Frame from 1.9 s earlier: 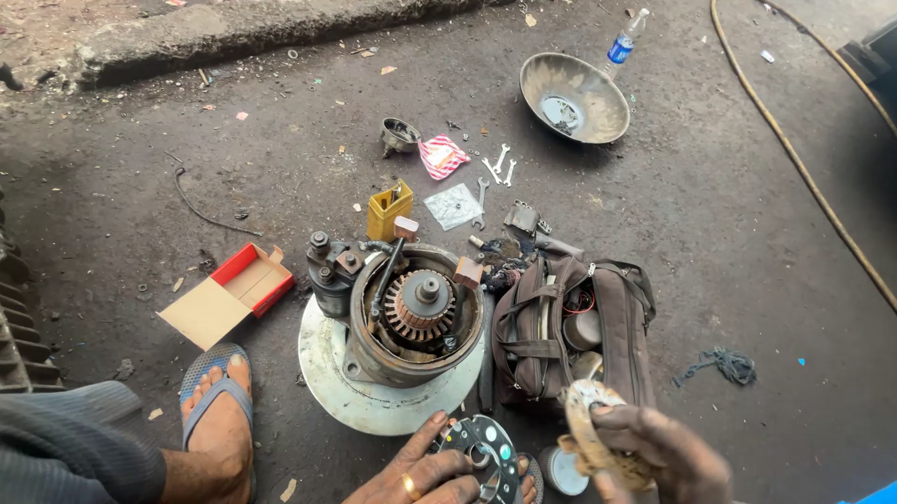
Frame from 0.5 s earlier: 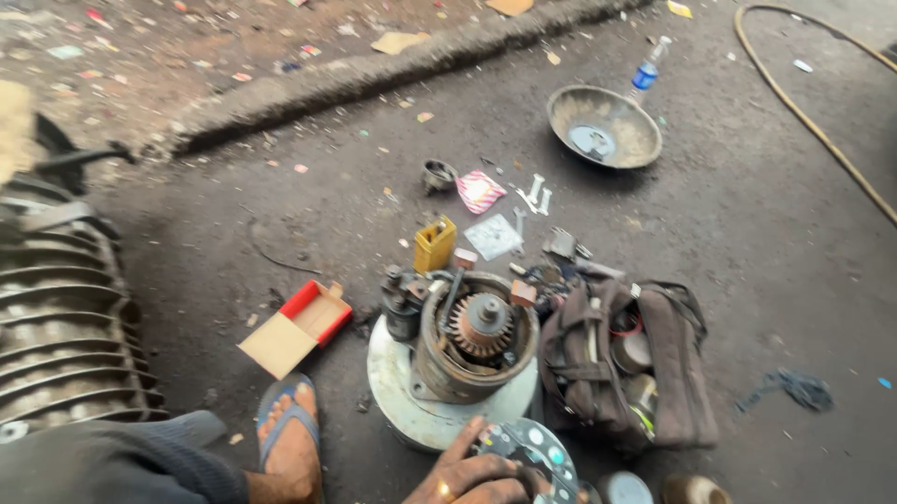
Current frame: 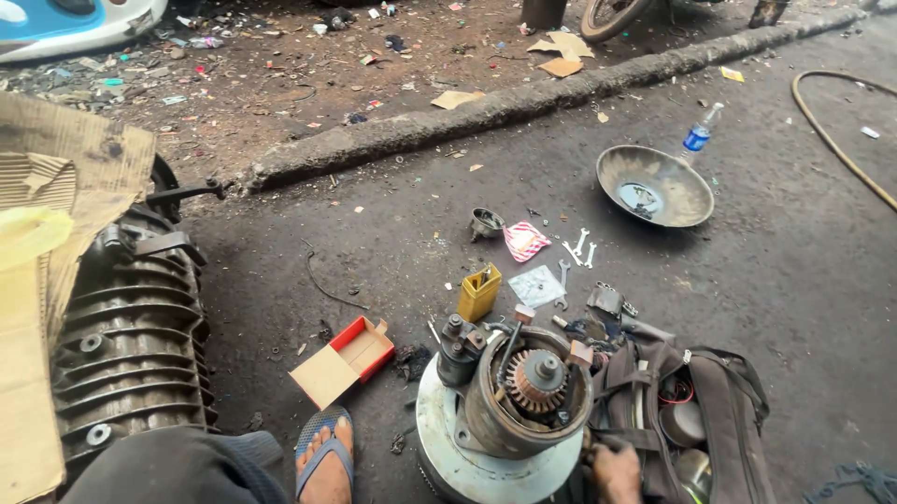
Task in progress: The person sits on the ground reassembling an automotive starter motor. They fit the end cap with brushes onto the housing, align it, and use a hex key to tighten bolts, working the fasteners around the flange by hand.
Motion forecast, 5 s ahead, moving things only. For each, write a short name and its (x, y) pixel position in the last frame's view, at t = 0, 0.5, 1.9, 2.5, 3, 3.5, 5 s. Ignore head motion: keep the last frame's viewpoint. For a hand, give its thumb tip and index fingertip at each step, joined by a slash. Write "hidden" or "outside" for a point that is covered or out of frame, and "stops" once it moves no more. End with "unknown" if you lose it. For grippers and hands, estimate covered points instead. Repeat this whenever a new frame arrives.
round metal brush holder plate: outside outside (596, 453) (597, 453) (620, 469) (620, 475) (635, 380)
starter motor housing: (524, 392) (524, 392) (524, 392) (524, 392) (524, 392) (524, 392) (536, 410)
right hand: (593, 437)/(598, 431) outside/(648, 463) (675, 416)/(646, 419) (693, 420)/(649, 422) (689, 443)/(663, 445) (676, 445)/(650, 436) (630, 422)/(705, 360)

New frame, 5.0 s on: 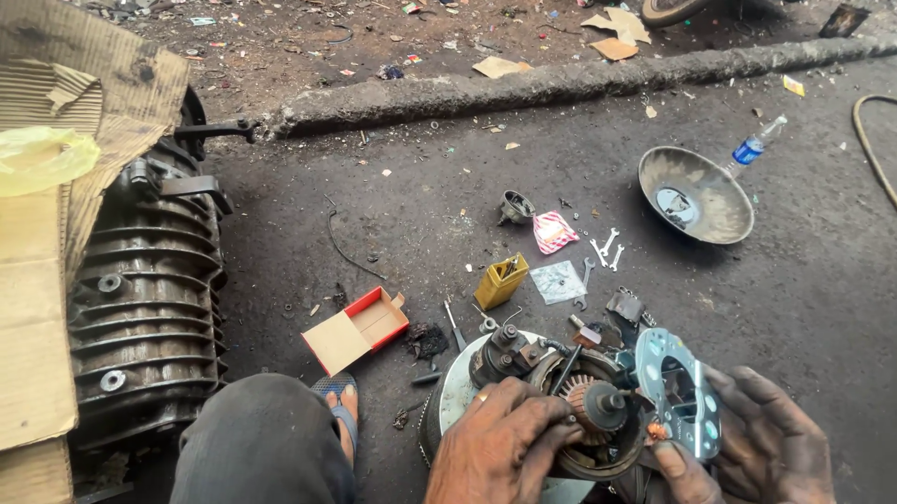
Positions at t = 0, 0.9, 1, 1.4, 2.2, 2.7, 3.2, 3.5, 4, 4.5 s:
round metal brush holder plate: (677, 395) (678, 411) (676, 410) (722, 422) (778, 415) (761, 414) (786, 427) (812, 425) (806, 427) (776, 425)
starter motor housing: (582, 413) (571, 407) (567, 405) (573, 403) (607, 412) (577, 414) (565, 416) (540, 409) stops
left hand: (572, 443)/(571, 407) (553, 439)/(557, 415) (540, 437)/(547, 416) (542, 437)/(545, 388) (621, 398)/(627, 328) (604, 379)/(595, 360) (610, 381)/(584, 380) (645, 315)/(598, 310) (603, 385)/(583, 370) (621, 294)/(566, 302)
right hand: (667, 437)/(757, 386) (681, 457)/(746, 394) (687, 452)/(744, 393) (728, 477)/(786, 416) (791, 467)/(825, 410) (783, 463)/(789, 410) (813, 475)/(798, 418) (851, 482)/(828, 422) (832, 481)/(819, 422) (799, 474)/(793, 417)

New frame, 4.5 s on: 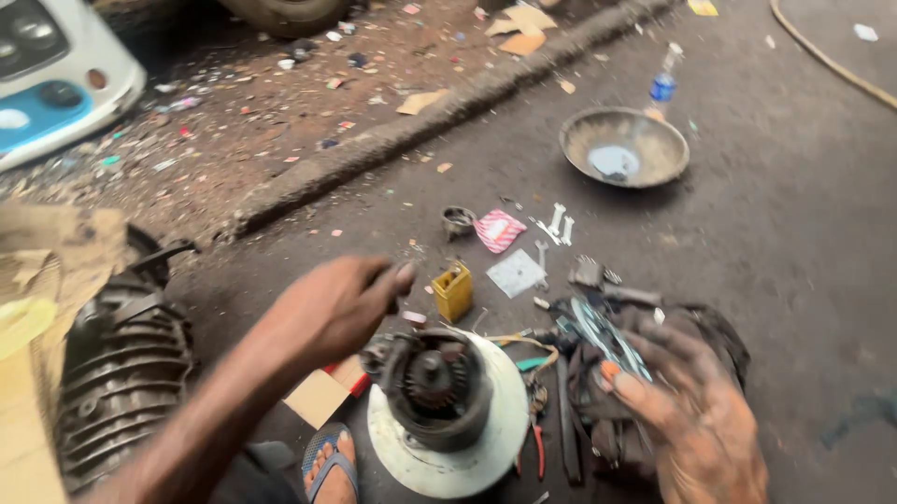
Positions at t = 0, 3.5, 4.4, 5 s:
round metal brush holder plate: (610, 340) (442, 392) (592, 356) (602, 317)
left hand: (413, 279)/(396, 300) (385, 345)/(413, 326) (386, 290)/(408, 275) (336, 315)/(353, 316)

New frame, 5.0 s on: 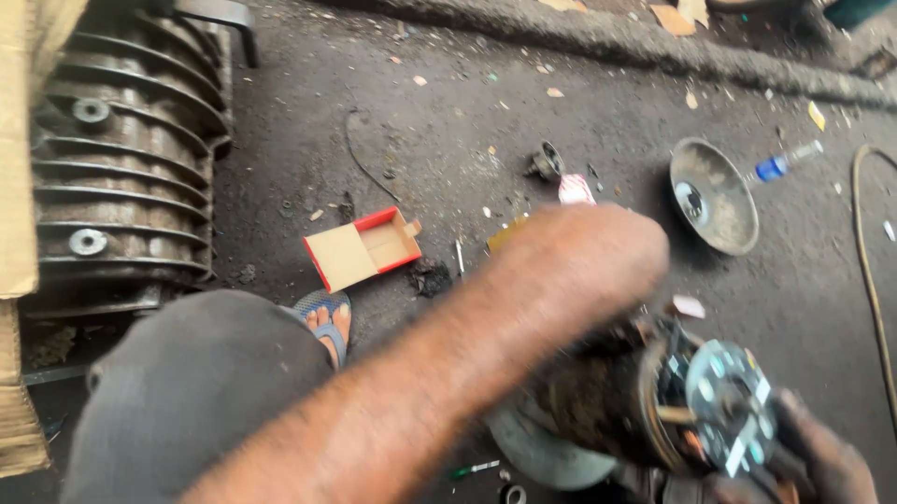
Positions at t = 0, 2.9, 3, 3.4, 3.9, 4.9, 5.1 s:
round metal brush holder plate: (729, 406) hidden (698, 456) (698, 456) (698, 456) (645, 374) (657, 376)
starter motor housing: (624, 399) (624, 399) (624, 399) (624, 399) (624, 399) (598, 403) (607, 410)
thin metal hex key: hidden (569, 320) (598, 341) (863, 477) (668, 479) hidden hidden
right hand: (772, 457)/(777, 413) (571, 325)/(570, 313) (601, 343)/(598, 328) outside/(858, 497) (770, 483)/(738, 477) (648, 393)/(632, 377) (660, 410)/(651, 390)

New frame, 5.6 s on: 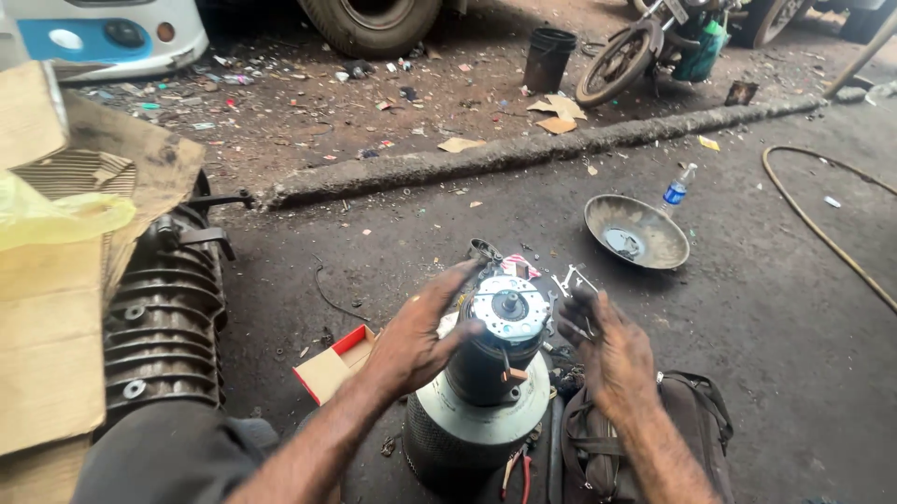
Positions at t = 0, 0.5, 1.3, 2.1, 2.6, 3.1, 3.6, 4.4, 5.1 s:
round metal brush holder plate: (509, 307) (515, 305) (516, 303) (538, 324) (552, 316) (551, 315) (558, 316) (545, 315) (536, 315)
thin metal hex key: (580, 280) (548, 284) (560, 282) hidden hidden hidden (589, 391) (572, 377) (553, 363)
left hand: (473, 318)/(459, 259) (494, 335)/(497, 286) (490, 328)/(501, 284) (538, 362)/(553, 299) (547, 359)/(558, 312) (547, 361)/(556, 310) (523, 351)/(542, 295) (511, 346)/(535, 302) (511, 347)/(529, 300)
right hand: (604, 299)/(578, 298) (554, 300)/(534, 298) (576, 300)/(554, 293) (554, 359)/(557, 339) (558, 355)/(568, 338) (564, 358)/(571, 343) (623, 394)/(603, 392) (580, 359)/(596, 336) (566, 372)/(549, 371)

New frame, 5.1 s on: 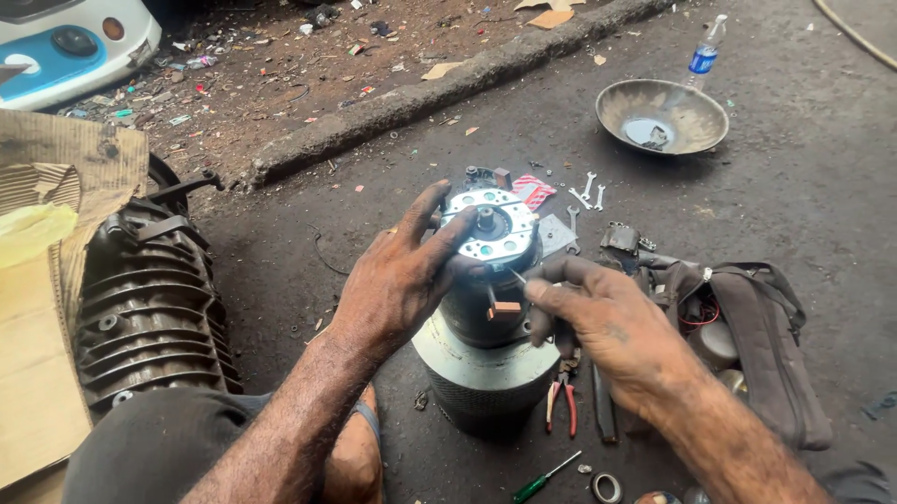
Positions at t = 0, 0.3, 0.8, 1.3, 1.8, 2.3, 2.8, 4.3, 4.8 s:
round metal brush holder plate: (488, 225) (489, 227) (491, 226) (493, 226) (496, 230) (497, 232) (514, 239) (513, 245) (507, 246)
thin metal hex key: (519, 277) (521, 280) (523, 281) (534, 282) (547, 288) (549, 287) (550, 289) (560, 294) (563, 295)
left hand: (467, 270)/(473, 209) (465, 270)/(473, 212) (471, 270)/(474, 211) (468, 271)/(475, 213) (458, 276)/(481, 218) (469, 291)/(481, 231) (505, 335)/(515, 306) (508, 320)/(514, 308) (505, 319)/(510, 301)
right hand: (532, 284)/(519, 288) (527, 295)/(528, 270) (532, 302)/(543, 250) (555, 297)/(544, 258) (571, 301)/(547, 261) (577, 291)/(545, 260) (580, 292)/(546, 264) (586, 298)/(543, 273) (591, 299)/(541, 272)

